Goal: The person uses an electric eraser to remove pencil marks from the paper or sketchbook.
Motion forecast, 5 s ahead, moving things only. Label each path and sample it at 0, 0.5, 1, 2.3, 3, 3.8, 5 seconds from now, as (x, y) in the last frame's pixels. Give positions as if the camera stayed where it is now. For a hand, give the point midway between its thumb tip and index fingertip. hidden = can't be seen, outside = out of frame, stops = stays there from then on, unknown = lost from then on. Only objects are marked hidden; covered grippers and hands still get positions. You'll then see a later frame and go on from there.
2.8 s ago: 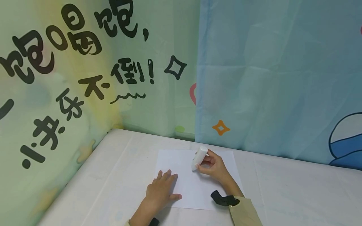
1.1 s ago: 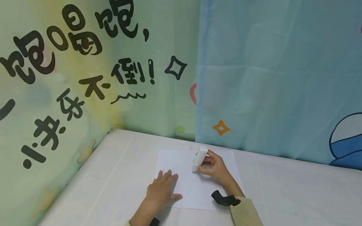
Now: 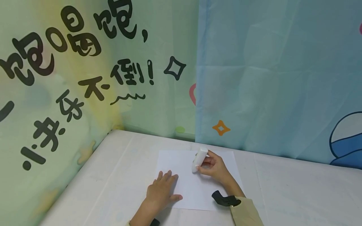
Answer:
white electric eraser: (200, 159) (199, 160) (200, 159) (206, 153) (204, 155) (203, 156) (201, 159)
right hand: (208, 158) (208, 158) (208, 157) (213, 152) (211, 154) (211, 155) (209, 158)

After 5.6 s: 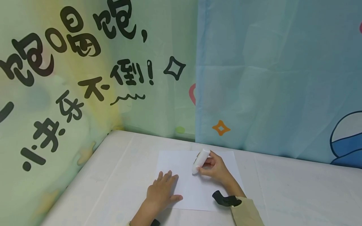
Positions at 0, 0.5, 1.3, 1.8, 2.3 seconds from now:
white electric eraser: (201, 161) (201, 161) (228, 155) (252, 172) (266, 185)
right hand: (209, 159) (210, 159) (229, 143) (259, 168) (273, 180)

